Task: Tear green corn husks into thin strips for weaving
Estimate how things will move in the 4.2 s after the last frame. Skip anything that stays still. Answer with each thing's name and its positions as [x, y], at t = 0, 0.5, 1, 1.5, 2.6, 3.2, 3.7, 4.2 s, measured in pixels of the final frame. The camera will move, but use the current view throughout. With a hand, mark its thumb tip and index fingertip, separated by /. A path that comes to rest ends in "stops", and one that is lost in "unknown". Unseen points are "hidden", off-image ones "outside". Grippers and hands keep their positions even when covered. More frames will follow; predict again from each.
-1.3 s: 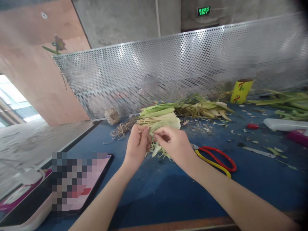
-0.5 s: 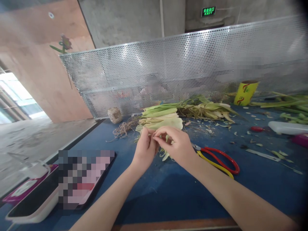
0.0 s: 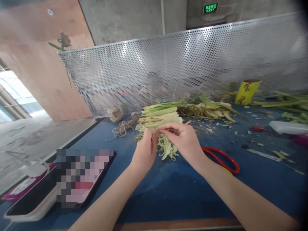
partly shredded pale green corn husk: [165, 145] [165, 146] [165, 146] [166, 146] [165, 149] [168, 149] [166, 152] [164, 156]
left hand: [155, 137]/[156, 138] [155, 136]/[154, 136] [155, 136]/[155, 138] [158, 136]/[159, 139] [159, 136]/[161, 139] [159, 130]/[160, 138] [159, 130]/[158, 137] [154, 126]/[153, 133]
right hand: [161, 130]/[159, 131] [159, 134]/[156, 135] [162, 129]/[160, 133] [162, 131]/[162, 134] [168, 133]/[161, 130] [167, 136]/[164, 139] [166, 143]/[162, 148] [160, 148]/[164, 149]

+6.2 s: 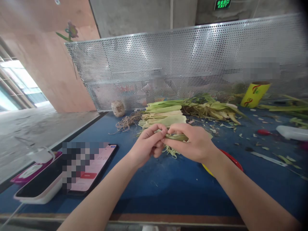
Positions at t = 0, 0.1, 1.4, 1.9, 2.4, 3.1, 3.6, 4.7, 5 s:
partly shredded pale green corn husk: [174, 137] [175, 135] [169, 146] [176, 144] [182, 145] [188, 155] [185, 153] [191, 155] [188, 156]
left hand: [166, 130]/[163, 135] [164, 128]/[162, 133] [161, 126]/[157, 130] [163, 126]/[161, 129] [163, 135]/[168, 132] [171, 147]/[185, 146] [167, 139]/[174, 139] [171, 151]/[176, 132] [172, 148]/[180, 136]
right hand: [167, 141]/[164, 132] [169, 141]/[165, 139] [162, 140]/[166, 144] [163, 130]/[165, 133] [171, 131]/[174, 135] [174, 150]/[177, 151] [173, 142]/[169, 141] [179, 147]/[176, 146] [177, 146]/[178, 144]

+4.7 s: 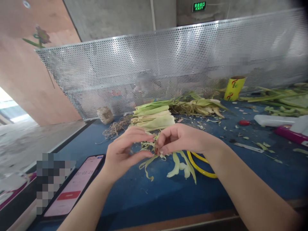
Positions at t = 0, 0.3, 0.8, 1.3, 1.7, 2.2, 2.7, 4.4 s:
partly shredded pale green corn husk: [172, 160] [170, 162] [166, 175] [167, 171] [163, 163] [163, 155] [162, 153] [161, 151]
left hand: [153, 158]/[155, 139] [154, 155]/[159, 142] [159, 175]/[161, 161] [157, 161]/[148, 164] [154, 148]/[144, 153] [150, 140]/[149, 145] [148, 142]/[131, 109] unknown
right hand: [161, 153]/[159, 152] [159, 152]/[160, 150] [159, 169]/[156, 167] [157, 167]/[153, 165] [149, 156]/[153, 153] [147, 147]/[152, 148] [150, 144]/[151, 145] [152, 139]/[152, 138]

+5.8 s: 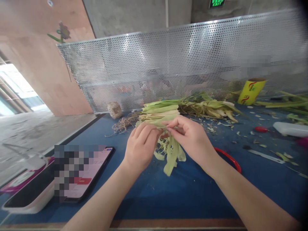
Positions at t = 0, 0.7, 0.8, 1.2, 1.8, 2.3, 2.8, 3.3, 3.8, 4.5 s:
partly shredded pale green corn husk: [170, 146] [168, 144] [168, 142] [169, 147] [163, 147] [162, 149] [162, 151] [164, 147] [165, 153] [169, 164]
left hand: [160, 135]/[161, 137] [156, 133]/[163, 132] [145, 126]/[162, 132] [165, 138]/[165, 135] [158, 131]/[158, 133] [156, 128]/[156, 133] [155, 131]/[156, 134] [155, 130]/[155, 133] [160, 145]/[158, 124] [167, 160]/[164, 156]
right hand: [167, 131]/[168, 133] [168, 127]/[166, 128] [168, 127]/[166, 128] [165, 132]/[163, 131] [160, 137]/[157, 128] [161, 134]/[155, 134] [161, 139]/[153, 142] [159, 135]/[159, 138] [160, 144]/[161, 148] [162, 159]/[160, 159]

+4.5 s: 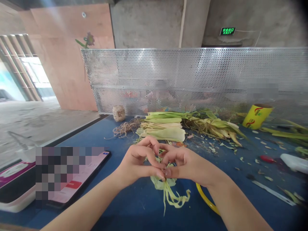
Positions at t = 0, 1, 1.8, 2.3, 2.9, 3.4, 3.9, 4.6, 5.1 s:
partly shredded pale green corn husk: [167, 184] [163, 167] [167, 166] [168, 166] [165, 165] [163, 169] [156, 164] [157, 167] [155, 166]
left hand: [165, 179]/[162, 174] [159, 153]/[162, 156] [162, 153]/[160, 156] [160, 159]/[161, 167] [167, 161]/[164, 153] [168, 157]/[167, 148] [158, 144]/[160, 132] [163, 151]/[160, 133] [162, 150]/[145, 124]
right hand: [160, 176]/[158, 176] [160, 154]/[159, 156] [165, 151]/[164, 154] [165, 152]/[163, 154] [165, 154]/[164, 156] [167, 147]/[164, 150] [168, 146]/[166, 149] [166, 148]/[166, 151] [165, 148]/[162, 153]

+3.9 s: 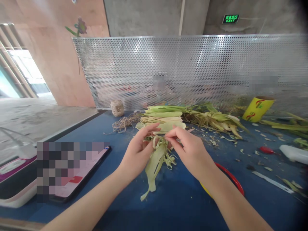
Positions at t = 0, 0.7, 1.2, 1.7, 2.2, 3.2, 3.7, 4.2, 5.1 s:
left hand: [159, 138]/[160, 125] [164, 144]/[161, 126] [163, 143]/[145, 117] [160, 145]/[144, 114] [159, 137]/[146, 120] [161, 145]/[134, 109] [156, 146]/[141, 115] [159, 145]/[139, 113] [155, 140]/[145, 113]
right hand: [169, 139]/[168, 143] [167, 141]/[167, 145] [167, 142]/[163, 146] [168, 140]/[162, 138] [172, 142]/[162, 136] [170, 142]/[165, 142] [170, 143]/[172, 137] [170, 142]/[172, 136] [170, 147]/[167, 142]

